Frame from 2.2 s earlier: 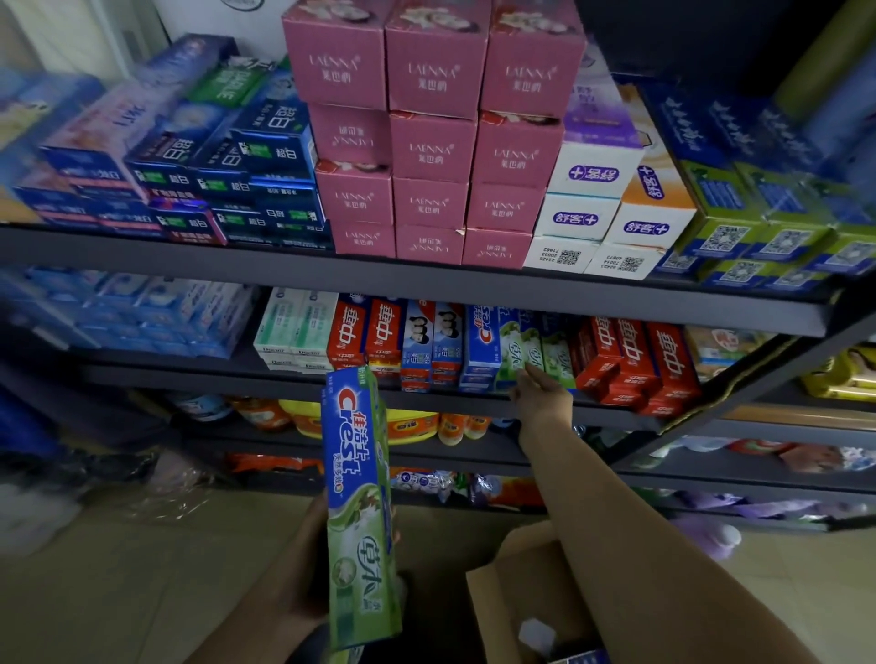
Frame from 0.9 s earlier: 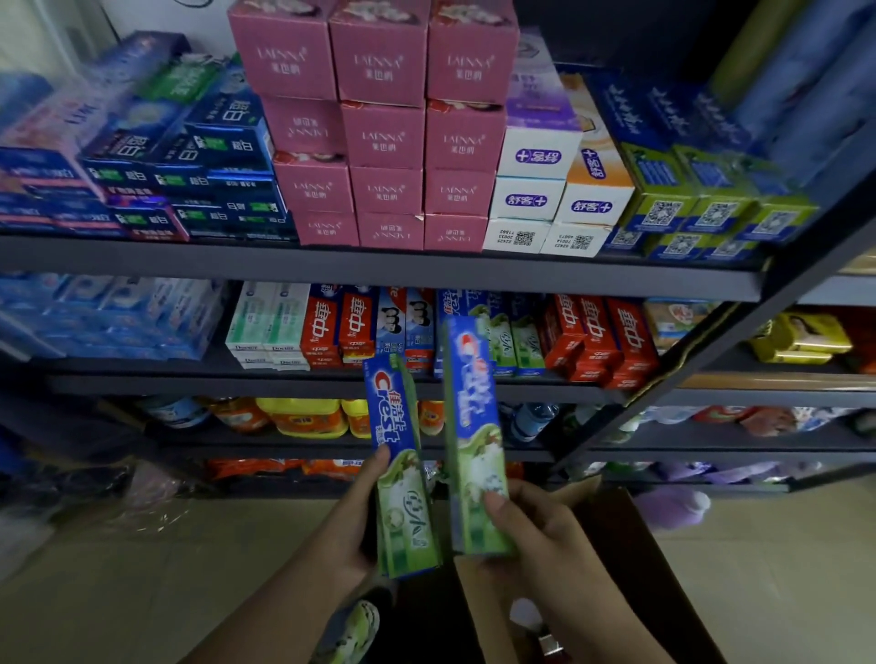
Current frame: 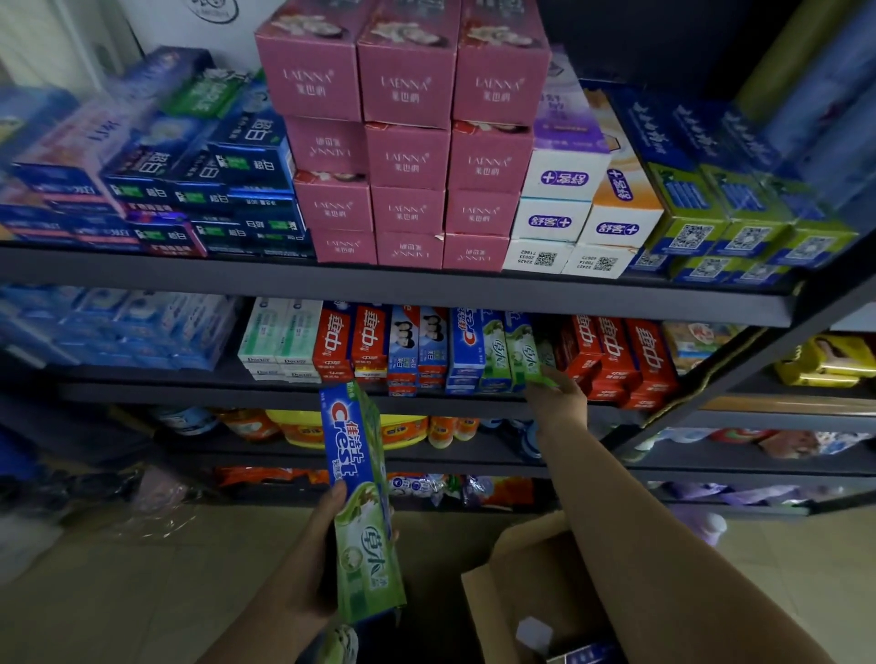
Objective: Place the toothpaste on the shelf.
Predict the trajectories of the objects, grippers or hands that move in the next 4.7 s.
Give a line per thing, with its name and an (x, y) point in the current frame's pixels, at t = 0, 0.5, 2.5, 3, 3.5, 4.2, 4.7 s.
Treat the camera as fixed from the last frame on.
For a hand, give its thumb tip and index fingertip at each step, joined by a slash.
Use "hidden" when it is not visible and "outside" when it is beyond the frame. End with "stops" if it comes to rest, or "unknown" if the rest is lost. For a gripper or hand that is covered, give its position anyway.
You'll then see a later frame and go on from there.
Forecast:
green and blue Crest toothpaste box: (359, 501) (390, 491) (552, 349) stops
green and blue Crest toothpaste box: hidden (366, 561) (397, 464) (439, 454) (525, 364) (497, 345) (497, 345)
green and blue Crest toothpaste box: hidden hidden hidden (418, 509) (375, 445) (393, 424) (527, 376)
left hand: (361, 477)/(385, 496) (378, 477)/(409, 490) (413, 448)/(421, 464) (427, 429)/(437, 445) (386, 439)/(388, 438) (402, 422)/(407, 420) (419, 416)/(428, 412)
right hand: (531, 386)/(537, 367) (472, 426)/(468, 440) (514, 419)/(509, 428) (452, 524)/(460, 511) (527, 369)/(522, 387) (468, 407)/(467, 408) (526, 422)/(518, 426)

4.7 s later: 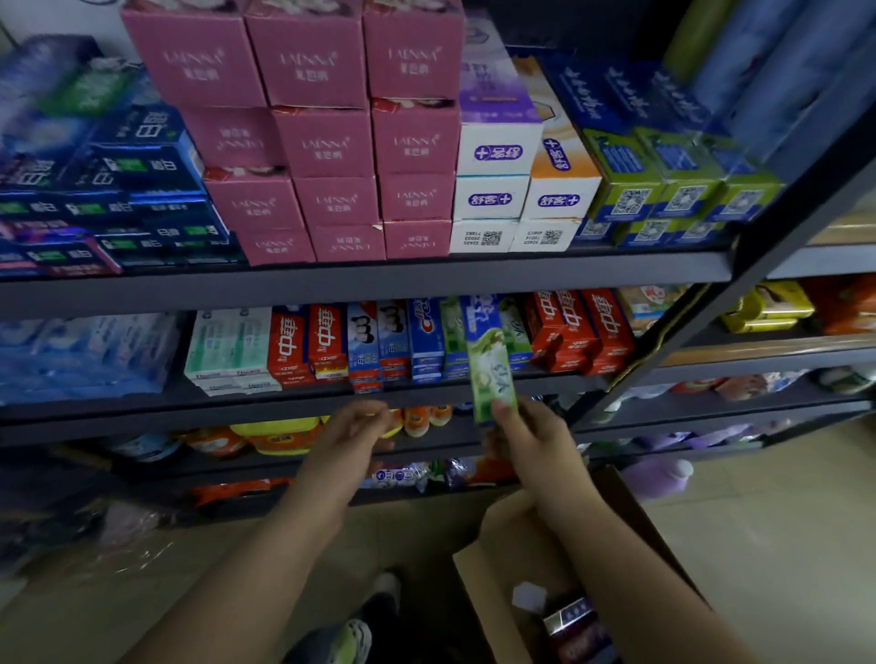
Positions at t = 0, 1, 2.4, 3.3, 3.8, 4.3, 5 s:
green and blue Crest toothpaste box: (487, 359) (495, 324) hidden hidden hidden hidden hidden
dark blue and green Yunnan Baiyao toothpaste box: (568, 616) hidden (582, 608) (562, 573) stops
left hand: (384, 412)/(393, 407) (416, 438)/(425, 439) (552, 590)/(552, 590) (553, 581)/(554, 577) (555, 579)/(554, 577) stops
right hand: (492, 404)/(485, 409) (551, 389)/(549, 384) (551, 617)/(555, 622) (567, 621)/(580, 621) (571, 644)/(597, 654) (575, 635)/(589, 651) (587, 652)/outside

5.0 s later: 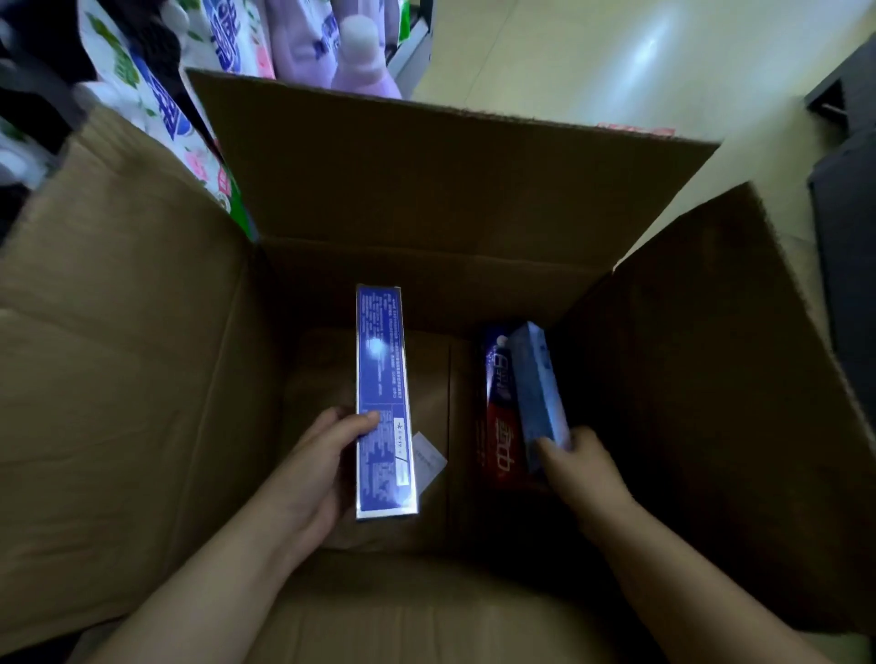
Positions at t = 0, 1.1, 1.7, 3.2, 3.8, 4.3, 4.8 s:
dark blue and green Yunnan Baiyao toothpaste box: (383, 401) (358, 411) (360, 427) (347, 380) (383, 372) (373, 369) hidden
light blue Crest toothpaste box: (538, 394) (392, 411) (392, 427) (470, 379) (452, 371) (454, 369) hidden
left hand: (382, 414)/(384, 412) (389, 419)/(397, 396) (393, 436)/(393, 421) (358, 366)/(369, 360) (358, 370)/(415, 375) (382, 380)/(391, 365) unknown
right hand: (532, 438)/(550, 433) (384, 493)/(420, 407) (466, 464)/(513, 427) (471, 407)/(465, 393) (446, 413)/(436, 392) (441, 406)/(439, 390) unknown

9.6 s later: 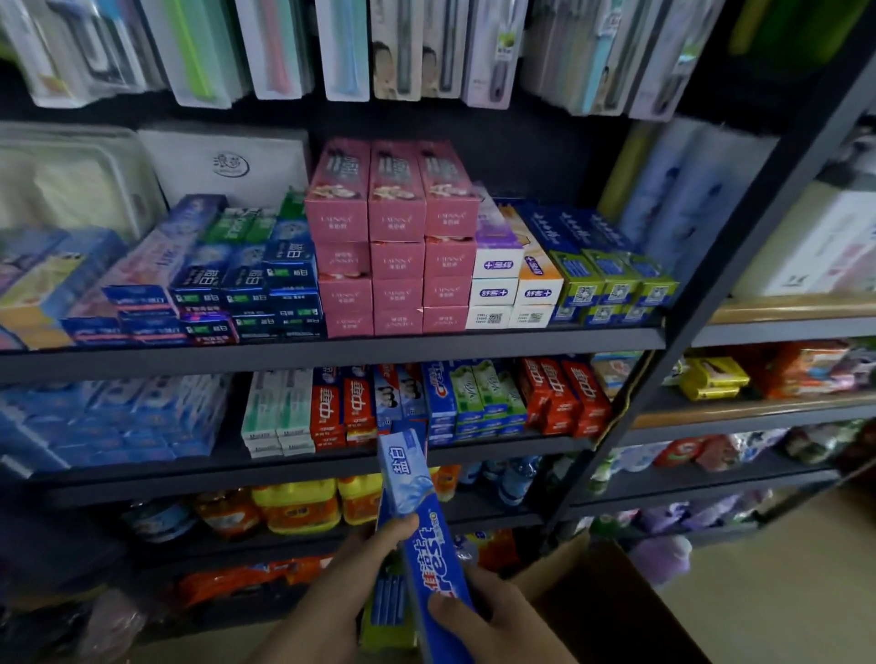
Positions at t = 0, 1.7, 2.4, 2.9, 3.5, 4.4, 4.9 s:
dark blue and green Yunnan Baiyao toothpaste box: (387, 582) (277, 544) (418, 486) (639, 459) (591, 238) (567, 220) (568, 225)
light blue Crest toothpaste box: (426, 548) (435, 386) (443, 388) stops
left hand: (410, 519)/(403, 529) (299, 533)/(306, 544) (421, 474)/(430, 481) (618, 453)/(614, 476) (453, 429)/(460, 436) (450, 429)/(456, 434) (461, 434)/(468, 439)
right hand: (419, 568)/(414, 543) (435, 392)/(441, 404) (413, 570)/(410, 552) (667, 557)/(619, 536) (603, 252)/(603, 273) (604, 241)/(606, 261) (633, 267)/(632, 284)

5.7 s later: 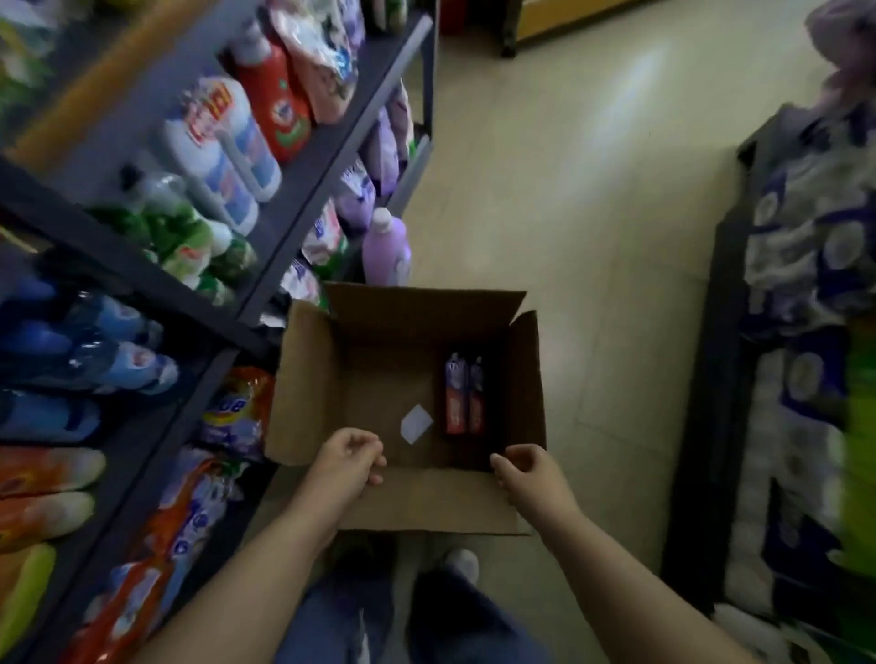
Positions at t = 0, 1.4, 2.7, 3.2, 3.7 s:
red and blue Zhonghua toothpaste box: (456, 394) (453, 394) (397, 376) hidden hidden
red and blue Zhonghua toothpaste box: (476, 397) (472, 397) (434, 362) hidden hidden
left hand: (376, 438)/(383, 438) (453, 404)/(447, 403) (415, 389)/(409, 383) unknown
right hand: (490, 451)/(503, 445) (449, 412)/(463, 409) (411, 406)/(443, 359) unknown

